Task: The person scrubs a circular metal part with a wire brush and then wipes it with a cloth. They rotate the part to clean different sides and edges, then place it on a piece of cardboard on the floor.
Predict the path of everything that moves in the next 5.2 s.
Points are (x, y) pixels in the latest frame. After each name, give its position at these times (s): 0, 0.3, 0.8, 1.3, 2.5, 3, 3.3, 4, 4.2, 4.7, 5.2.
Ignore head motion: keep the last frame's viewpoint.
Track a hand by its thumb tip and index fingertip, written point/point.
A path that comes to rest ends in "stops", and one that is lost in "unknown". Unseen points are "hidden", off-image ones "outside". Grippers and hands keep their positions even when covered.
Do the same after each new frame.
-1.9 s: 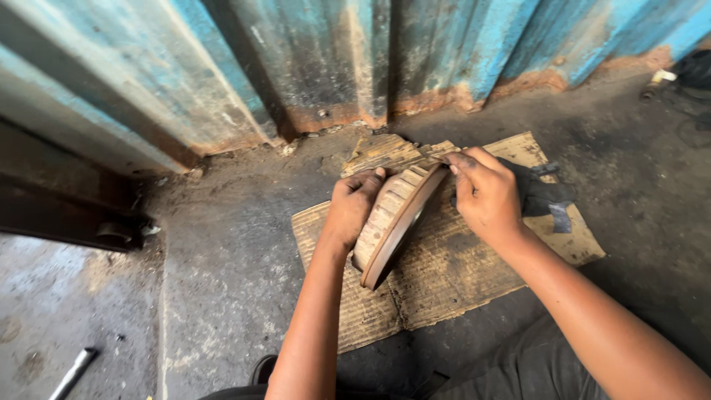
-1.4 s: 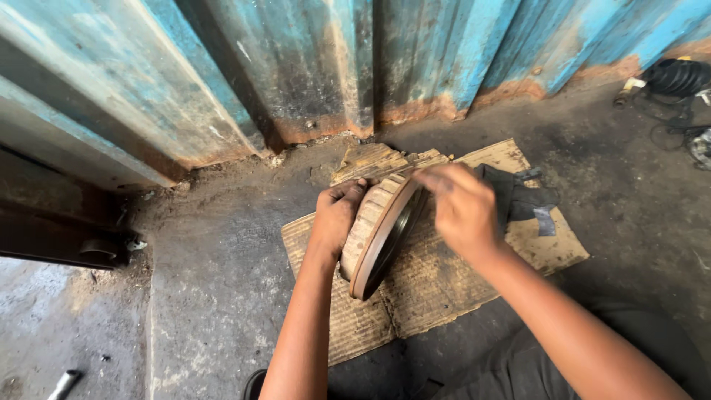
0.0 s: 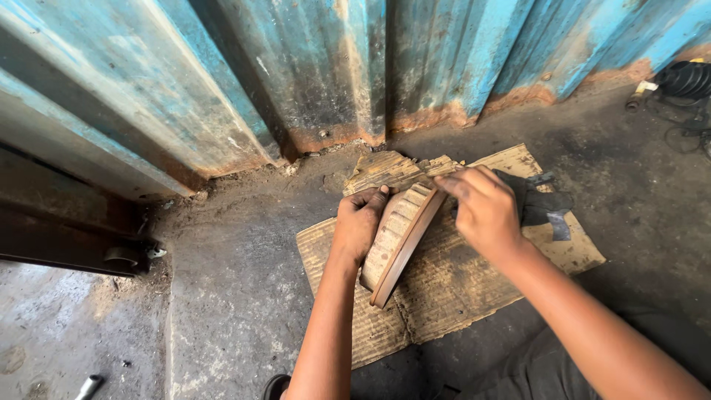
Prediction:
dark gray cloth rag: (533, 202) (533, 202) (533, 202) (533, 202) (482, 195) (468, 221) (465, 225) (455, 224) (457, 226) (449, 235) (452, 232)
small brown sandpaper piece: (435, 181) (437, 197) (439, 217) (440, 232) (461, 250) stops
right hand: (458, 192)/(437, 193) (428, 220)/(418, 217) (426, 230)/(418, 234) (456, 219)/(450, 207) (492, 149)/(495, 146) (456, 188)/(450, 182) (455, 199)/(447, 193) (459, 187)/(447, 186) (460, 187)/(458, 187) (458, 190)/(450, 178) (451, 183)/(450, 178)

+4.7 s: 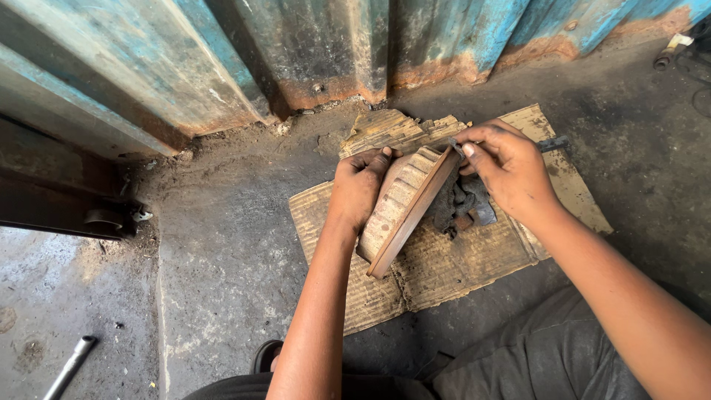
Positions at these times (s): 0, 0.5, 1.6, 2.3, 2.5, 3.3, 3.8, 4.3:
dark gray cloth rag: (457, 200) (459, 198) (457, 213) (441, 229) (441, 227) (463, 199) (461, 195) (463, 162)
left hand: (389, 149)/(401, 159) (390, 150)/(401, 159) (396, 156)/(406, 161) (395, 154)/(403, 158) (393, 154)/(402, 159) (383, 149)/(394, 158) (382, 146)/(394, 155) (376, 146)/(386, 153)
right hand: (466, 153)/(458, 140) (459, 146)/(458, 140) (461, 161)/(459, 158) (429, 199)/(430, 198) (447, 176)/(448, 174) (512, 121)/(510, 120) (484, 127)/(488, 124) (433, 222)/(435, 213)

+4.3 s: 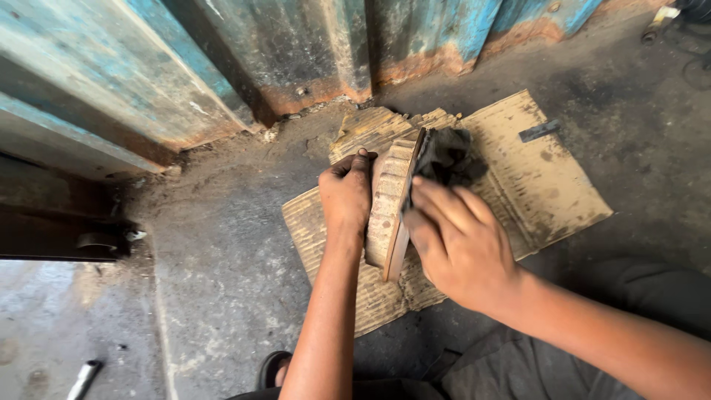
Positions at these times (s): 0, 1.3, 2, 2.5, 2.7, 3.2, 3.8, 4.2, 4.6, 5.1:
rusty finned brake drum: (394, 204) (395, 194) (400, 186) (398, 204) (406, 207) (396, 191) (387, 176) (389, 176) (402, 204) (408, 207)
dark gray cloth rag: (444, 161) (432, 207) (421, 192) (410, 160) (439, 182) (417, 155) (416, 197) (366, 93) (441, 205) (393, 110)
left hand: (362, 147)/(372, 154) (344, 158)/(356, 160) (353, 149)/(361, 155) (361, 154)/(369, 173) (366, 152)/(360, 172) (368, 176)/(349, 167) (334, 139)/(351, 157) (364, 162)/(331, 139) (349, 164)/(352, 161) (384, 189)/(349, 162)
right hand: (421, 222)/(423, 212) (401, 102)/(405, 104) (416, 240)/(422, 234) (423, 181)/(418, 162) (441, 233)/(445, 206) (433, 187)/(427, 168) (428, 230)/(425, 215) (379, 93)/(380, 83) (438, 250)/(440, 225) (394, 103)/(401, 97)

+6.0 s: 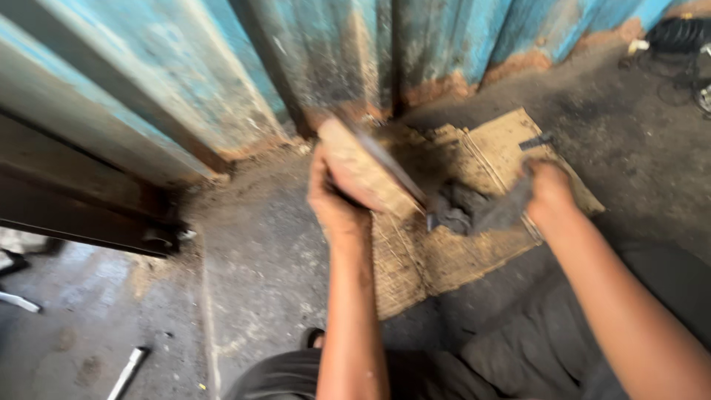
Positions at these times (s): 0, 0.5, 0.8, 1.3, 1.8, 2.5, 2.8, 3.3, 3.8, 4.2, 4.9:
rusty finned brake drum: (368, 169) (299, 151) (330, 156) (344, 156) (367, 187) (372, 185) (374, 178) (389, 182) (390, 187) (394, 188) (359, 184)
dark gray cloth rag: (478, 208) (464, 203) (457, 207) (461, 187) (433, 218) (431, 206) (428, 205) (435, 218) (438, 222) (449, 212) (445, 206)
left hand: (318, 164)/(329, 147) (263, 184)/(302, 160) (256, 184)/(299, 156) (272, 177)/(307, 149) (321, 202)/(334, 177) (327, 191)/(339, 168) (332, 183)/(341, 167) (351, 181)/(352, 179) (351, 181)/(365, 167) (348, 182)/(364, 167) (313, 183)/(327, 166)
right hand: (533, 156)/(525, 153) (478, 142)/(471, 143) (458, 176)/(438, 163) (483, 140)/(490, 133) (432, 196)/(431, 191) (437, 181)/(435, 176) (436, 183)/(432, 174) (438, 176)/(429, 158) (438, 189)/(417, 162) (442, 182)/(433, 170) (457, 176)/(465, 160)

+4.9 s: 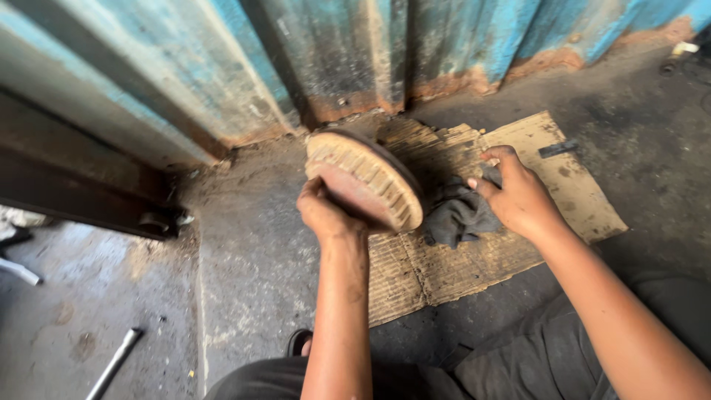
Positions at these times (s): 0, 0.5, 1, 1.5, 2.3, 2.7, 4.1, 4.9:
rusty finned brake drum: (364, 181) (373, 180) (383, 185) (385, 181) (388, 187) (403, 184) (471, 182) (450, 184)
dark gray cloth rag: (458, 213) (475, 193) (499, 182) (488, 195) (440, 205) (459, 206) (486, 257) (480, 250)
left hand: (314, 177)/(331, 159) (323, 173)/(335, 164) (336, 173)/(345, 171) (335, 171)/(343, 162) (346, 173)/(341, 164) (373, 175)/(351, 163) (427, 161)/(426, 132) (408, 167)/(394, 154)
right hand: (475, 182)/(487, 164) (508, 148)/(527, 142) (527, 134)/(542, 139) (497, 152)/(511, 142) (447, 194)/(437, 175) (457, 180)/(462, 173) (511, 200)/(479, 194) (497, 174)/(470, 184)

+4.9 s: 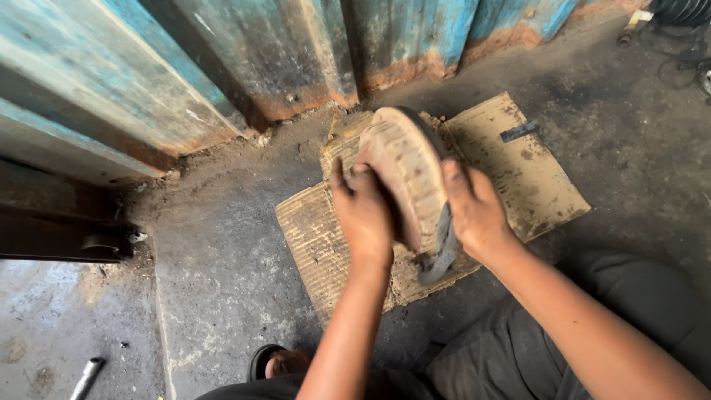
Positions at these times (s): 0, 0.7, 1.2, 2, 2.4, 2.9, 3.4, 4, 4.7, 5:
rusty finned brake drum: (407, 181) (416, 193) (393, 212) (409, 246) (384, 215) (367, 175) (462, 221) (402, 240) (431, 207) (364, 175)
dark gray cloth rag: (442, 247) (474, 240) (460, 225) (473, 206) (453, 232) (449, 222) (487, 99) (461, 160) (387, 131) (423, 198)
left hand: (359, 167)/(347, 154) (410, 168)/(407, 148) (402, 174)/(398, 166) (442, 194)/(417, 218) (362, 157)/(359, 158) (281, 162)/(325, 130) (337, 183)/(421, 153) (386, 164)/(394, 137) (381, 172)/(384, 154) (304, 144)/(316, 133)
right hand: (451, 168)/(430, 178) (537, 113)/(482, 139) (493, 130)/(471, 132) (530, 100)/(508, 101) (452, 165)/(460, 163) (449, 182)/(445, 174) (525, 100)/(506, 97) (469, 345)/(438, 314) (441, 123)/(420, 132) (405, 174)/(388, 178)

